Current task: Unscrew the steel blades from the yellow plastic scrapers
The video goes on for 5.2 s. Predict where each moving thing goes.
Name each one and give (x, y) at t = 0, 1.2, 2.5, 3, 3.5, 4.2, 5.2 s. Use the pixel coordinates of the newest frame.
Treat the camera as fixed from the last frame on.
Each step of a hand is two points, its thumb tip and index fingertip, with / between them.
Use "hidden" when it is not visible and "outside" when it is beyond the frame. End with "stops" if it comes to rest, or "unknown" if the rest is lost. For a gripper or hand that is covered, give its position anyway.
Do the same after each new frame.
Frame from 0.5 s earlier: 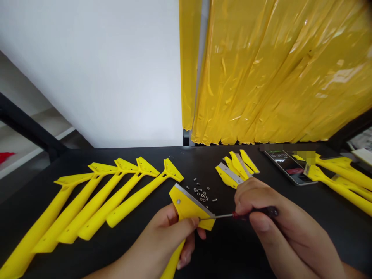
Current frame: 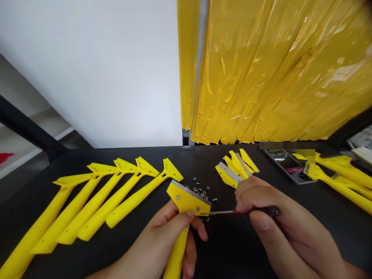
small screwdriver with dark red handle: (241, 212) (243, 204) (233, 205) (233, 207) (235, 206) stops
yellow plastic scraper handle: (179, 244) (171, 236) (176, 240) stops
steel blade with yellow clamp plate: (189, 198) (186, 190) (189, 195) stops
left hand: (195, 206)/(202, 220) (191, 200)/(190, 213) (199, 206)/(192, 223) (199, 206)/(191, 223) (198, 203)/(191, 220) stops
right hand: (248, 218)/(242, 218) (249, 211)/(240, 205) (241, 206)/(230, 210) (242, 207)/(226, 200) (237, 208)/(225, 199) (243, 205)/(229, 199) (243, 208)/(228, 200)

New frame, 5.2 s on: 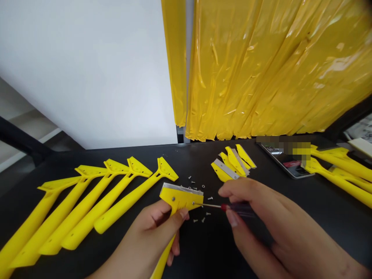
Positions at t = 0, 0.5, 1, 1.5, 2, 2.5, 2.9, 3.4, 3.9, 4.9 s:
small screwdriver with dark red handle: (230, 208) (230, 206) (224, 211) (229, 207) (237, 206) (227, 212) (227, 215) (225, 218) (234, 213) (235, 211)
yellow plastic scraper handle: (167, 244) (168, 244) (169, 244) (168, 243) (173, 243) (177, 245) (177, 243) (176, 245) (177, 246) (179, 251)
steel blade with yellow clamp plate: (182, 195) (183, 195) (183, 194) (184, 193) (191, 195) (196, 200) (196, 198) (200, 202) (203, 205) (206, 210)
left hand: (192, 208)/(187, 223) (193, 209)/(187, 224) (191, 207)/(187, 223) (188, 202)/(190, 217) (197, 209)/(199, 218) (204, 216)/(201, 229) (201, 211)/(202, 226) (195, 210)/(198, 241) (199, 214)/(207, 219) (201, 222)/(207, 232)
right hand: (237, 211)/(221, 203) (237, 209)/(217, 205) (235, 209)/(216, 202) (235, 210)/(223, 207) (238, 207)/(235, 205) (231, 214)/(229, 224) (234, 214)/(218, 216) (241, 228)/(247, 260) (238, 215)/(220, 206) (245, 214)/(228, 212)

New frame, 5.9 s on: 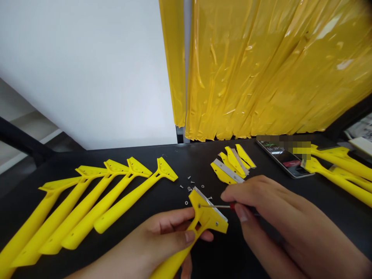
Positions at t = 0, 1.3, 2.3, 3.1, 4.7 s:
yellow plastic scraper handle: (181, 253) (170, 206) (172, 205) (176, 211) (2, 232)
steel blade with yellow clamp plate: (209, 209) (203, 196) (258, 168) (256, 164) (256, 164)
yellow plastic scraper handle: (338, 182) (338, 182) (338, 182) (338, 182) (310, 229)
steel blade with yellow clamp plate: (308, 164) hidden hidden hidden (247, 158)
left hand: (201, 226)/(211, 215) (177, 224)/(190, 192) (174, 215)/(199, 198) (174, 222)/(202, 207) (200, 257)/(204, 197)
right hand: (247, 209)/(225, 206) (217, 201)/(221, 211) (255, 168)/(267, 177) (221, 199)/(196, 185) (274, 200)/(286, 206)

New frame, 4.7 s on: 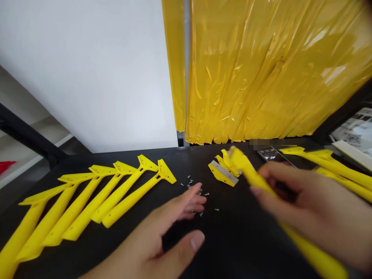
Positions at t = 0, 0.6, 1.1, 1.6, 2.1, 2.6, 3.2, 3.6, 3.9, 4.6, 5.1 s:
small screwdriver with dark red handle: hidden (233, 176) (230, 196) (231, 195) (232, 190) (231, 189) (230, 192) (229, 190) stops
yellow plastic scraper handle: (276, 205) (179, 229) (181, 226) (182, 227) (182, 225) stops
steel blade with yellow clamp plate: (237, 157) (195, 194) (197, 193) (197, 194) (195, 192) stops
left hand: (197, 230)/(200, 187) (189, 202)/(194, 229) (192, 203)/(191, 228) (194, 204)/(192, 228) (192, 203)/(190, 227) (191, 203)/(191, 226) (191, 202)/(192, 225) (191, 200)/(191, 224) (191, 201)/(191, 224) (191, 201)/(191, 224) (192, 203)/(192, 219)
right hand: (257, 191)/(268, 196) (232, 182)/(219, 175) (232, 198)/(229, 203) (220, 199)/(237, 205) (228, 190)/(220, 186) (229, 190)/(215, 173) (228, 193)/(210, 182) (228, 190)/(208, 178) (229, 191)/(209, 180) (228, 192)/(211, 186) (234, 195)/(219, 192)

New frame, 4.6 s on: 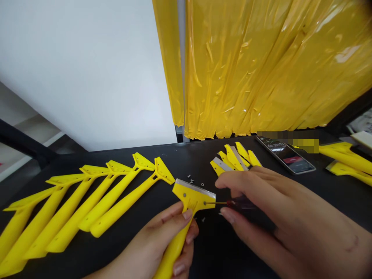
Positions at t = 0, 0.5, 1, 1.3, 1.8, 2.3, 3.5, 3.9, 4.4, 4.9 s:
small screwdriver with dark red handle: (237, 204) (236, 203) (223, 208) (232, 205) (235, 205) (233, 200) (236, 193) (234, 193) (232, 196) (234, 196)
yellow plastic scraper handle: (178, 242) (177, 243) (187, 248) (190, 250) (189, 256) (188, 250) (185, 245) stops
steel blade with yellow clamp plate: (195, 194) (195, 195) (205, 202) (212, 207) (218, 209) (215, 205) (211, 200) stops
left hand: (190, 207)/(191, 235) (191, 210)/(192, 228) (198, 216)/(206, 240) (206, 221)/(211, 220) (207, 235)/(212, 212) (202, 226)/(206, 205) (199, 222)/(201, 207) (199, 220)/(202, 211) (195, 221)/(199, 209) (195, 221)/(198, 205)
right hand: (236, 201)/(215, 194) (244, 205)/(226, 204) (238, 204)/(223, 217) (244, 200)/(223, 205) (245, 202)/(228, 207) (244, 202)/(232, 212) (242, 196)/(223, 173) (238, 200)/(220, 190) (241, 194)/(216, 185) (243, 198)/(220, 189)

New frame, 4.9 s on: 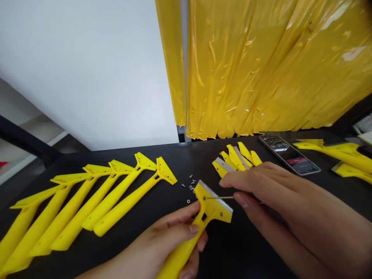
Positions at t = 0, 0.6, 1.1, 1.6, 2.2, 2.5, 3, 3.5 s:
small screwdriver with dark red handle: (237, 198) (234, 199) (235, 202) (274, 184) (259, 215) hidden hidden hidden
yellow plastic scraper handle: (186, 246) (186, 247) (185, 248) (174, 236) (171, 209) (169, 203) (174, 204) (177, 208)
steel blade with yellow clamp plate: (213, 201) (215, 203) (216, 206) (201, 185) (207, 181) (237, 158) (251, 160) (251, 160)
left hand: (198, 222)/(200, 206) (196, 222)/(206, 233) (194, 221)/(205, 222) (185, 213)/(187, 192) (176, 211)/(187, 187) (173, 211)/(195, 187) (172, 217)/(201, 200) (171, 224)/(206, 209)
right hand: (247, 200)/(223, 191) (243, 200)/(219, 192) (243, 200)/(222, 195) (274, 198)/(265, 197) (210, 186)/(220, 198) (239, 169)/(251, 174) (224, 183)/(204, 167) (222, 194)/(196, 183)

